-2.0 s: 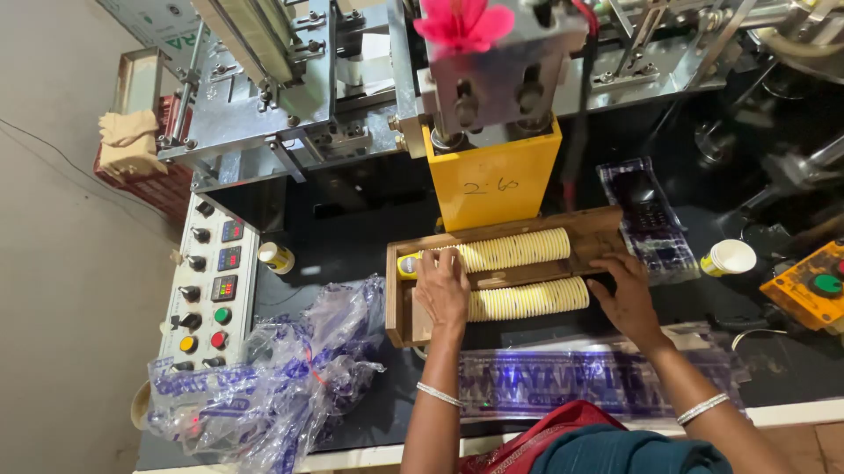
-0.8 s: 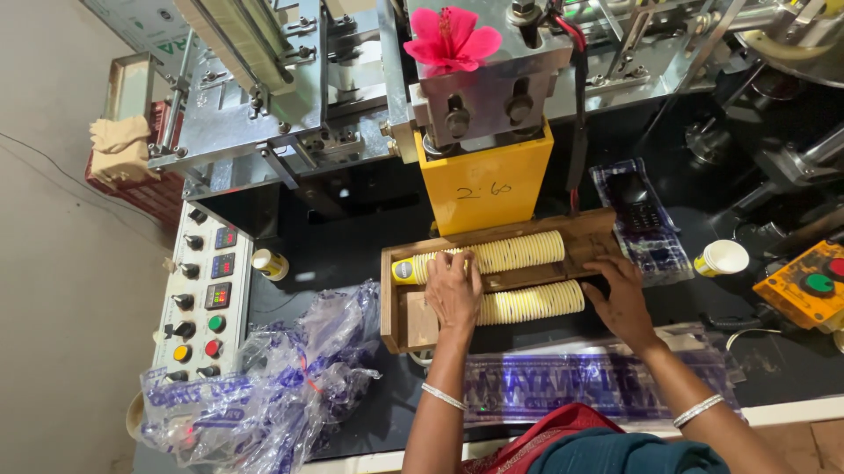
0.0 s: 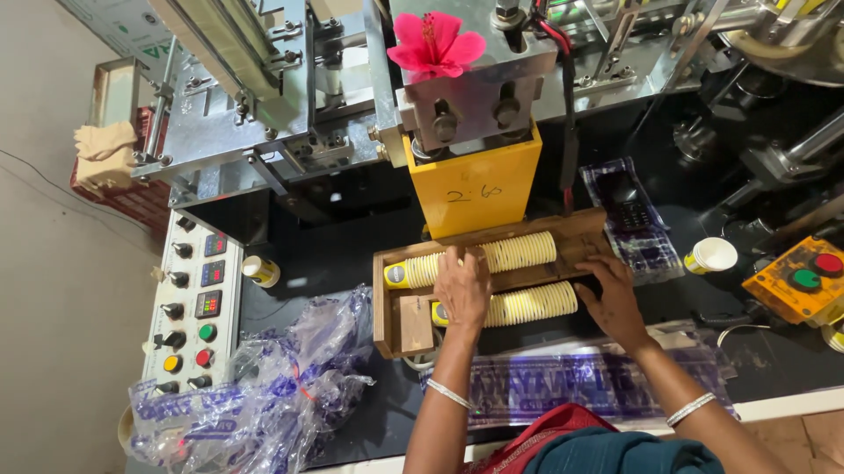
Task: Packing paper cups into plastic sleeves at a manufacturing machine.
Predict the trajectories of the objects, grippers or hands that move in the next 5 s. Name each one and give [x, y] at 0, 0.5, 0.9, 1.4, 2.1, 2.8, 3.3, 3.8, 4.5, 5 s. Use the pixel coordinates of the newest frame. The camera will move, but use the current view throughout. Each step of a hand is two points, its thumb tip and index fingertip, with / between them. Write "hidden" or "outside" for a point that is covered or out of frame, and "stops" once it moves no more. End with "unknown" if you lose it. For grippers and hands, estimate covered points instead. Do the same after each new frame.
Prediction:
clear plastic sleeve with purple print: [580, 383] [580, 383] [580, 383] [580, 383] [580, 383] [580, 383] [580, 383] [623, 372] [615, 372] [587, 396]
left hand: [481, 267]/[475, 260] [491, 260]/[487, 256] [503, 263]/[493, 261] [512, 256]/[503, 258] [525, 247]/[520, 243] [544, 247]/[535, 240] [552, 259]/[546, 248] [584, 366]/[605, 347] [659, 293]/[649, 287] [607, 344]/[602, 337]
right hand: [576, 288]/[579, 264] [576, 289]/[578, 264] [576, 288]/[579, 264] [576, 291]/[578, 265] [578, 288]/[581, 263] [587, 275]/[590, 257] [579, 282]/[586, 253] [687, 371]/[688, 354] [688, 328]/[682, 321] [608, 359]/[621, 351]

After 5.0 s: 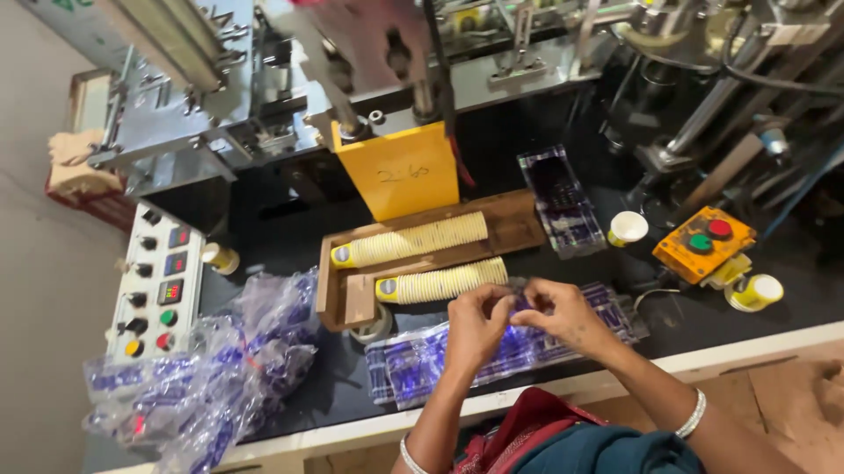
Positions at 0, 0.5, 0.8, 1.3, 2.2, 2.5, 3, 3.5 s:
stack of yellow paper cups: [410, 242] [410, 242] [410, 242] [425, 245] [483, 331] [502, 341] [513, 343] [544, 260]
clear plastic sleeve with purple print: [498, 349] [495, 350] [463, 335] [453, 320] [411, 236] [433, 225] [510, 331] [544, 264]
left hand: [508, 299]/[508, 295] [481, 311]/[475, 305] [441, 300]/[445, 302] [376, 264]/[369, 268] [400, 222]/[397, 218] [471, 268]/[463, 260] [527, 378]/[522, 376] [639, 310]/[625, 296]
right hand: [520, 317]/[531, 309] [491, 317]/[486, 306] [499, 281]/[498, 280] [477, 257]/[484, 229] [442, 281]/[425, 270] [470, 243]/[461, 236] [592, 409]/[605, 411] [610, 347]/[582, 322]

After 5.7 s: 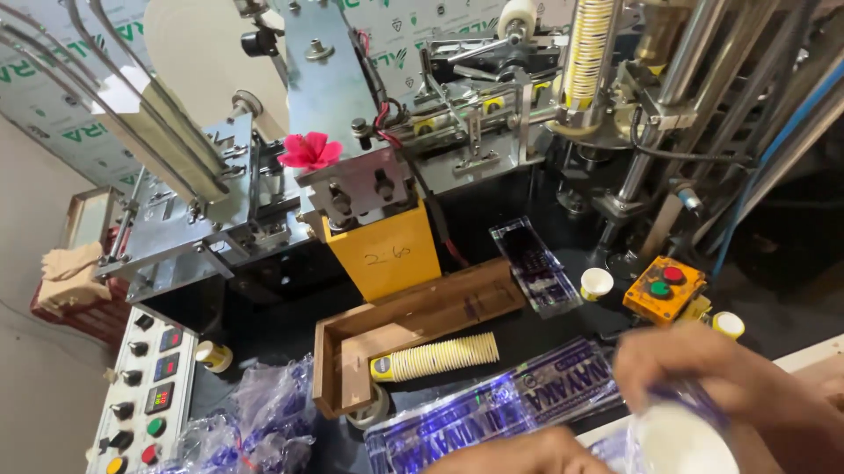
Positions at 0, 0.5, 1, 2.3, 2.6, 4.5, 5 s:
stack of yellow paper cups: [679, 441] [668, 285] [536, 387] [488, 424] [493, 446] hidden hidden
clear plastic sleeve with purple print: [675, 424] [655, 276] [540, 374] [488, 405] [488, 428] hidden hidden
left hand: outside [489, 227]/[519, 246] [541, 328]/[549, 322] [473, 378]/[458, 338] [468, 430]/[464, 397] [383, 398]/[387, 390] [384, 389]/[388, 385]
right hand: [645, 399]/[641, 394] [582, 223]/[580, 202] [522, 308]/[515, 299] [516, 392]/[488, 356] [499, 427]/[530, 418] unknown

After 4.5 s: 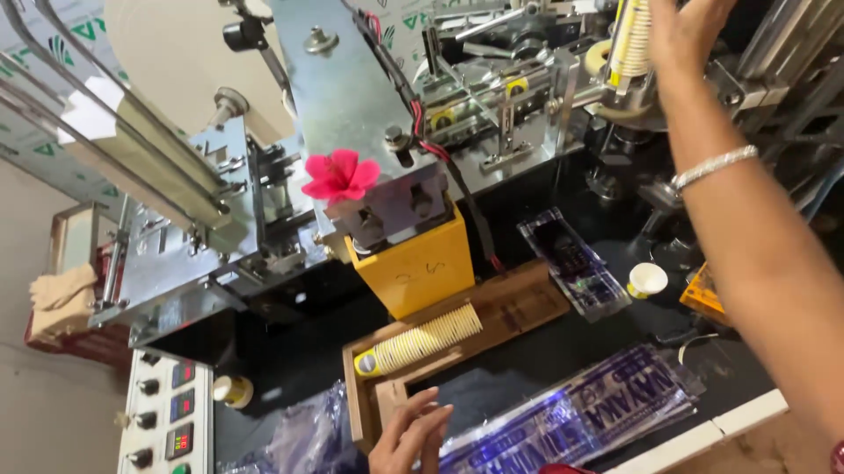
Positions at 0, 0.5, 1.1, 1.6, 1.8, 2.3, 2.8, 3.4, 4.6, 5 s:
stack of yellow paper cups: hidden hidden [569, 254] [520, 306] [518, 307] [538, 301] [513, 369] [512, 386] [458, 396] [458, 396]
clear plastic sleeve with purple print: [567, 419] [567, 419] [567, 419] [567, 419] [567, 419] [567, 419] [567, 419] [567, 419] outside outside
left hand: [439, 420]/[444, 411] [434, 405]/[439, 401] [482, 406]/[482, 397] [474, 385]/[476, 366] [480, 355]/[485, 323] [477, 349]/[501, 314] [477, 348]/[500, 310] [490, 414]/[492, 368] [608, 387]/[601, 379] [599, 384]/[589, 348]

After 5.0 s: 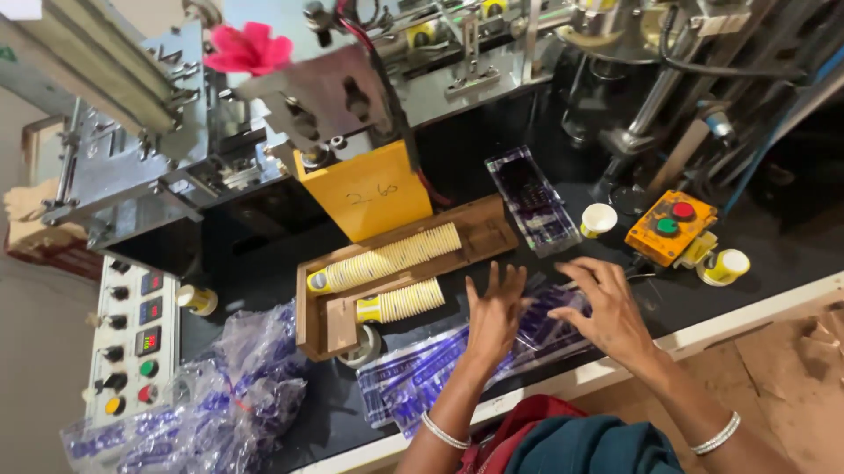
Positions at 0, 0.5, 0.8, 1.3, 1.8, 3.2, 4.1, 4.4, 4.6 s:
stack of yellow paper cups: [385, 259] [385, 259] [385, 259] [385, 259] [385, 259] [480, 329] [508, 341] [519, 355] [527, 347]
clear plastic sleeve with purple print: [481, 349] [514, 333] [473, 355] [461, 340] [440, 343] [391, 306] [451, 240] [507, 333] [502, 343]
left hand: [524, 296]/[518, 264] [511, 290]/[513, 285] [506, 286]/[511, 275] [480, 280]/[486, 274] [471, 292]/[471, 285] [389, 259]/[383, 260] [477, 284]/[478, 278] [525, 415]/[526, 415] [525, 336]/[524, 336]
right hand: [550, 308]/[562, 277] [572, 292]/[583, 268] [528, 295]/[550, 297] [511, 281]/[524, 258] [486, 300]/[491, 302] [461, 256]/[432, 274] [491, 266]/[488, 265] [569, 416]/[544, 406] [585, 381]/[565, 359]

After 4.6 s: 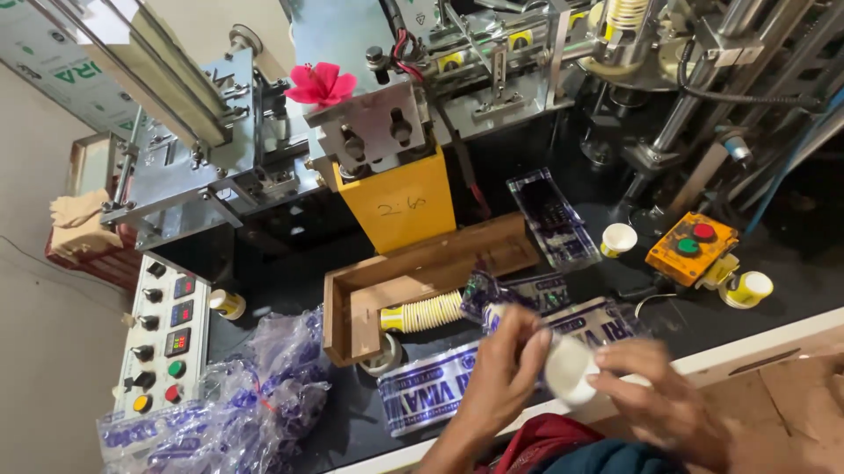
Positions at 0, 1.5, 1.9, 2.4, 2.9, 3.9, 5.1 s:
stack of yellow paper cups: [554, 358] [397, 313] [515, 342] [574, 314] [692, 390] [564, 365] [536, 430]
clear plastic sleeve with purple print: [534, 342] [369, 292] [506, 329] [557, 297] [679, 376] [562, 360] [535, 419]
left hand: [553, 345]/[551, 347] [273, 280]/[290, 266] [453, 273]/[467, 284] [495, 248]/[509, 247] [606, 404]/[602, 409] [562, 345]/[567, 328] [506, 383]/[495, 388]
right hand: [610, 398]/[591, 373] [502, 309]/[480, 239] [564, 283]/[548, 281] [630, 283]/[585, 278] [706, 318]/[696, 310] [590, 329]/[594, 320] [519, 359]/[499, 327]

